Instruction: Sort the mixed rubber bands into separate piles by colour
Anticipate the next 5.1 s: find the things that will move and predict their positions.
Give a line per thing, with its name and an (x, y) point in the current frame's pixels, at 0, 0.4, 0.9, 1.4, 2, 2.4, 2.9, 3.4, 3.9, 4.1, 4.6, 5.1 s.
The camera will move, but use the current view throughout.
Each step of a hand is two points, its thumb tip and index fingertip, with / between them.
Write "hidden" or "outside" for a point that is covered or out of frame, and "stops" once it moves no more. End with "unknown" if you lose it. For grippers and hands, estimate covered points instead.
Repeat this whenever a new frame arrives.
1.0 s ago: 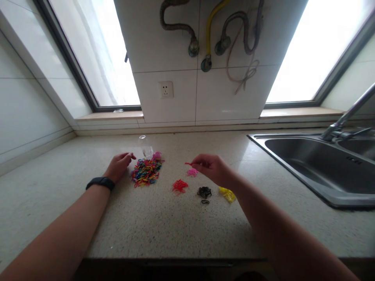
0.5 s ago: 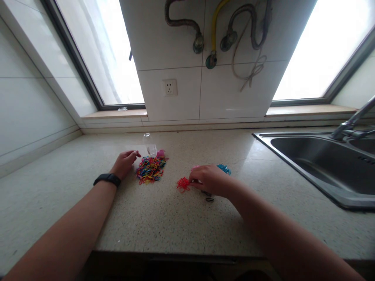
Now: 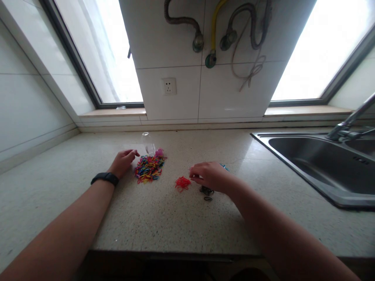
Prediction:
pink rubber band: hidden hidden hidden hidden hidden hidden hidden (168, 153) (187, 161) (186, 161) (192, 165) hidden
left hand: (137, 151)/(139, 156) (138, 152)/(139, 157) (144, 156)/(145, 156) (145, 158)/(144, 159) (146, 154)/(146, 156) (150, 157)/(151, 158) (152, 159)/(154, 159) (167, 155)/(169, 150) (186, 159)/(186, 158) (187, 159)/(185, 158) (191, 164)/(192, 160) (190, 170)/(193, 165)
right hand: (194, 178)/(193, 179) (225, 145)/(223, 147) (231, 153)/(230, 156) stops

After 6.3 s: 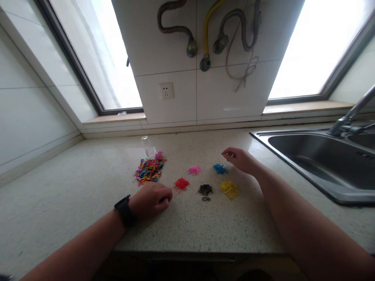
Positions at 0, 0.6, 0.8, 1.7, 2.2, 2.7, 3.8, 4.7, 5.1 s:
black rubber band: hidden hidden hidden hidden (165, 163) (210, 153) (215, 157) (206, 187) hidden
right hand: (224, 155)/(222, 155) (168, 164)/(167, 163) (163, 167)/(163, 164) (164, 165)/(164, 165) (167, 165)/(166, 164) (211, 156)/(211, 158) (216, 159)/(217, 161) (210, 189)/(207, 188) (217, 164)/(216, 166)

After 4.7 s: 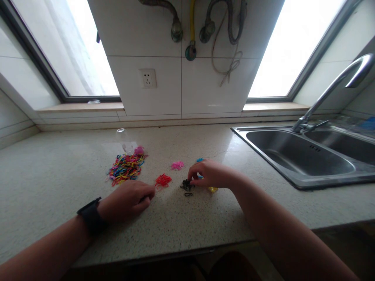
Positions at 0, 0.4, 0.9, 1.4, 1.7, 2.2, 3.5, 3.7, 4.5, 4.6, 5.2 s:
blue rubber band: (199, 176) (199, 176) (199, 176) (199, 176) (199, 176) (209, 151) hidden hidden hidden hidden hidden
left hand: (148, 199)/(145, 203) (148, 200)/(146, 203) (167, 187)/(169, 188) (197, 174)/(196, 173) (196, 176)/(196, 176) (210, 155)/(206, 158) (200, 173)/(199, 173) (197, 180)/(198, 183) (190, 201)/(189, 192) (189, 197)/(187, 190) (171, 205)/(168, 208)
right hand: (192, 184)/(190, 183) (200, 158)/(199, 160) (207, 146)/(205, 149) stops

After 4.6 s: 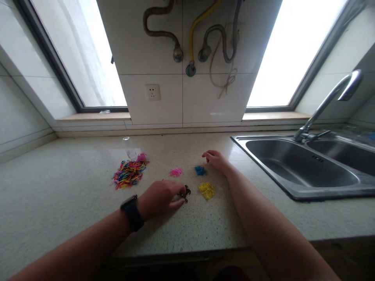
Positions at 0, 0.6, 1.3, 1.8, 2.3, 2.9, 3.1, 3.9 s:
red rubber band: hidden hidden hidden hidden hidden (152, 164) (160, 166) (180, 160)
yellow rubber band: hidden hidden hidden hidden hidden (155, 162) (162, 165) (181, 156)
yellow rubber band: hidden hidden hidden hidden hidden (154, 163) (161, 166) (180, 157)
left hand: (184, 203)/(183, 196) (167, 210)/(164, 212) (144, 169)/(146, 169) (135, 169)/(138, 168) (137, 167)/(137, 168) (152, 163)/(152, 166) (158, 164)/(159, 168) (178, 157)/(179, 160)
right hand: (204, 154)/(203, 158) (204, 155)/(203, 158) (204, 155)/(202, 158) (204, 155)/(202, 158) (204, 155)/(202, 158) (199, 155)/(198, 158) (191, 157)/(189, 159) (181, 160)/(182, 161)

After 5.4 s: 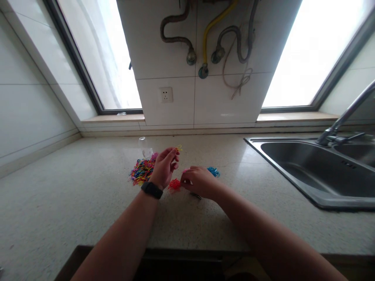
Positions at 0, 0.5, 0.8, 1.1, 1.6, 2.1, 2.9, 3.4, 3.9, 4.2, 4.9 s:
yellow rubber band: (179, 148) (184, 150) (188, 153) (191, 155) (211, 142) (211, 141) (201, 146) (205, 148) (220, 187) hidden hidden
yellow rubber band: (178, 150) (183, 152) (186, 155) (187, 157) (188, 155) (202, 167) (217, 192) hidden hidden hidden hidden
left hand: (176, 151)/(176, 152) (182, 153)/(181, 155) (184, 156)/(183, 156) (186, 157)/(185, 158) (184, 158)/(184, 160) (199, 168)/(198, 169) (214, 195)/(214, 192) (212, 191)/(212, 190) (204, 183)/(203, 183) (202, 182)/(201, 181) (173, 159)/(176, 162)
right hand: (182, 184)/(182, 184) (186, 168)/(185, 169) (189, 159)/(190, 158) (192, 158)/(192, 160) (213, 144)/(213, 147) (213, 142)/(214, 146) (205, 148)/(205, 150) (208, 150)/(208, 154) (223, 186)/(225, 187) (217, 176)/(228, 180) (208, 163)/(213, 169)

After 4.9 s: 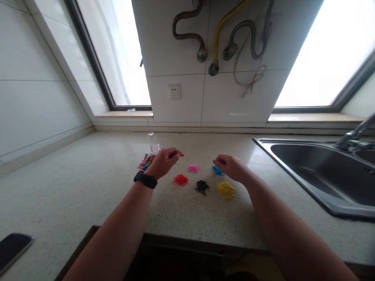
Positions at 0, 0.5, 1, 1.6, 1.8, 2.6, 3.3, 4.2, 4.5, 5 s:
pink rubber band: hidden hidden hidden (165, 151) (163, 146) (181, 160) (213, 180) (207, 169) (204, 171) (194, 168)
left hand: (180, 155)/(182, 158) (151, 152)/(152, 155) (157, 158)/(157, 157) (165, 153)/(165, 152) (162, 149)/(163, 147) (178, 161)/(178, 161) (207, 185)/(216, 184) (204, 169)/(206, 167) (202, 168)/(205, 168) (193, 167)/(193, 167)
right hand: (215, 162)/(219, 167) (213, 163)/(216, 167) (212, 164)/(215, 168) (211, 164)/(214, 169) (211, 165)/(214, 169) (210, 166)/(214, 170) stops

